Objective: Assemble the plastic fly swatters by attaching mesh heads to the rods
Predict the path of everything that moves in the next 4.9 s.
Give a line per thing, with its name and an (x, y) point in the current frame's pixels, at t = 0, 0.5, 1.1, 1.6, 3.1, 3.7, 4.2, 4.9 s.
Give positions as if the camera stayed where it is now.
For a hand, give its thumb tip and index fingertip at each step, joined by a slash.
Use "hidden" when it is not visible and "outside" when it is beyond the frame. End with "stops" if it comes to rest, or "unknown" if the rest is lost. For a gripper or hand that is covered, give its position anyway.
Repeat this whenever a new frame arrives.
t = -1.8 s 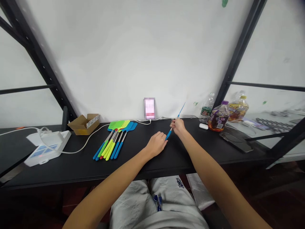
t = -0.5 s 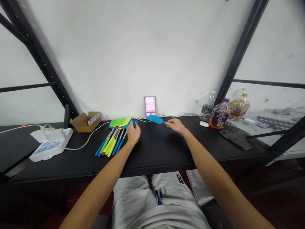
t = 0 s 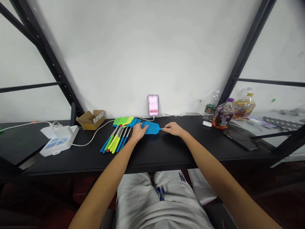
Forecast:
blue mesh swatter head: (152, 128) (151, 127) (153, 133) (155, 133) (154, 132) (154, 132) (154, 132) (157, 116)
silver metal rod: (164, 129) (163, 129) (164, 128) (166, 127) (175, 130) (175, 129) (174, 130) (172, 122)
left hand: (148, 125)/(144, 129) (147, 124)/(144, 126) (147, 127)/(144, 131) (150, 131)/(146, 131) (148, 133)/(148, 131) (148, 133)/(148, 131) (148, 133)/(148, 131) (149, 127)/(145, 127)
right hand: (162, 129)/(168, 133) (161, 128)/(171, 132) (164, 121)/(172, 128) (166, 127)/(169, 132) (165, 131)/(168, 131) (164, 131)/(168, 130) (163, 132)/(165, 132) (167, 122)/(167, 122)

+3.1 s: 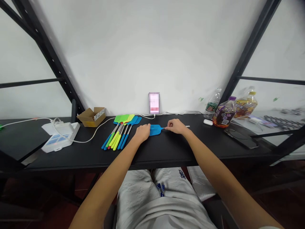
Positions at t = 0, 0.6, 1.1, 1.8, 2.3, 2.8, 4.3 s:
blue mesh swatter head: (154, 130) (155, 129) (154, 129) (158, 114) (191, 98) (191, 104) (142, 94)
blue swatter handle grip: hidden hidden hidden (147, 124) (151, 125) (151, 125) (128, 126)
silver metal rod: (176, 127) (176, 127) (175, 128) (173, 119) (169, 118) (165, 117) (134, 113)
left hand: (148, 130)/(149, 129) (148, 130)/(149, 128) (149, 130)/(149, 129) (150, 124)/(146, 124) (153, 125)/(152, 128) (154, 125)/(152, 128) (133, 121)/(132, 125)
right hand: (166, 128)/(169, 129) (165, 128)/(168, 128) (164, 130)/(166, 129) (168, 120)/(168, 119) (178, 108)/(177, 112) (176, 108)/(174, 112) (161, 122)/(162, 127)

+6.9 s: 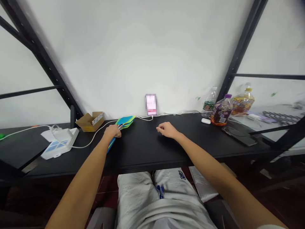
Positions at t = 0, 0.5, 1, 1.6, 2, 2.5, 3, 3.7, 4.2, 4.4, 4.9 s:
blue mesh swatter head: (124, 120) (123, 118) (122, 119) (126, 121) (128, 120) (129, 118) (127, 119) (148, 119) (168, 124) (167, 124) (164, 125)
blue swatter handle grip: hidden hidden hidden hidden hidden hidden hidden (109, 138) (134, 140) (134, 142) (132, 142)
silver metal rod: (119, 127) (115, 127) (115, 128) (120, 129) (121, 128) (122, 128) (119, 127) (135, 125) (157, 129) stops
green mesh swatter head: hidden hidden hidden hidden (123, 118) (126, 114) (137, 116) (156, 117) (160, 123) (161, 126) (165, 132)
green swatter handle grip: hidden hidden hidden hidden hidden hidden (96, 144) (111, 134) (136, 136) (135, 137) (132, 140)
silver metal rod: hidden hidden hidden hidden hidden hidden hidden (135, 123) (158, 128) hidden hidden
left hand: (118, 138)/(117, 132) (117, 137)/(115, 137) (123, 136)/(116, 136) (126, 132)/(118, 132) (126, 131)/(116, 129) (126, 130)/(115, 128) (125, 128)/(113, 129) (137, 126)/(131, 126) (159, 131)/(154, 130) stops
right hand: (157, 128)/(159, 133) (157, 129)/(159, 133) (157, 130)/(159, 134) (157, 130)/(159, 135) (157, 130)/(159, 135) (157, 131)/(159, 135) (157, 131)/(159, 135) (163, 118)/(161, 124) (172, 116)/(174, 120) (171, 116)/(173, 120) (169, 116)/(170, 121)

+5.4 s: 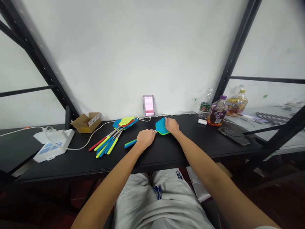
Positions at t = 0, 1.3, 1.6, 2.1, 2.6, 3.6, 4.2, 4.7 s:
blue swatter handle grip: (130, 144) (128, 146) (128, 147) (128, 146) (128, 147) (131, 143) (135, 139) (139, 139)
silver metal rod: (153, 132) (151, 131) (151, 132) (151, 132) (151, 131) (153, 130) (155, 128) (157, 124)
green swatter handle grip: (131, 142) (127, 144) (127, 143) (127, 144) (127, 143) (131, 140) (135, 137) hidden
silver metal rod: hidden (152, 130) (152, 130) hidden hidden (152, 128) (154, 127) (156, 123)
right hand: (166, 118)/(167, 122) (173, 118)/(174, 122) (173, 120)/(174, 122) (175, 119)/(175, 120) (169, 122)/(172, 122) (153, 123)/(155, 129) (157, 120)/(160, 127) (157, 117)/(158, 120)

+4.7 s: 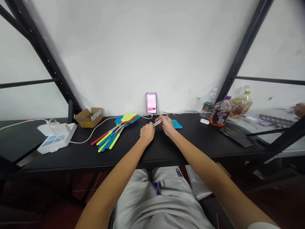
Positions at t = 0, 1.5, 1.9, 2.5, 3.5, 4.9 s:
blue swatter handle grip: (141, 135) (155, 126) (154, 126) (154, 128) (154, 128) hidden
silver metal rod: (160, 122) (171, 125) (167, 126) (162, 127) hidden (161, 127)
silver metal rod: (159, 120) (173, 124) (167, 124) (159, 125) hidden (159, 126)
right hand: (160, 114)/(161, 117) (166, 114)/(172, 117) unknown

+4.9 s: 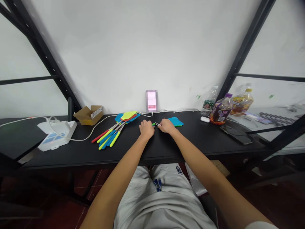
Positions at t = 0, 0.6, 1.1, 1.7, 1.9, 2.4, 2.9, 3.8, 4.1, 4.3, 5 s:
blue mesh swatter head: (175, 122) (175, 122) (175, 122) (175, 122) (175, 122) (175, 122) (175, 122) (171, 120) (171, 120) (172, 118) (173, 114)
silver metal rod: (161, 125) (160, 125) (167, 128) stops
green swatter handle grip: (153, 125) (153, 123) (154, 120) (155, 118) (155, 119) (155, 120) (155, 120) (138, 131) stops
silver metal rod: (159, 124) (158, 123) (169, 106) (170, 111) (169, 111) (164, 114) (162, 114) (156, 117) (157, 118) stops
left hand: (153, 126)/(151, 125) (154, 123)/(153, 124) (154, 121)/(153, 122) (155, 120)/(155, 121) (155, 120)/(155, 121) (156, 121)/(156, 122) (155, 121)/(155, 122) (151, 122)/(152, 122) stops
right hand: (158, 126)/(161, 126) (158, 124)/(159, 124) (168, 108)/(168, 107) (178, 106)/(175, 110) (176, 107)/(174, 111) (168, 110)/(167, 114) (162, 112)/(161, 117) (167, 122)/(176, 118) (166, 122)/(178, 117) (167, 121)/(180, 115) (179, 112)/(180, 110)

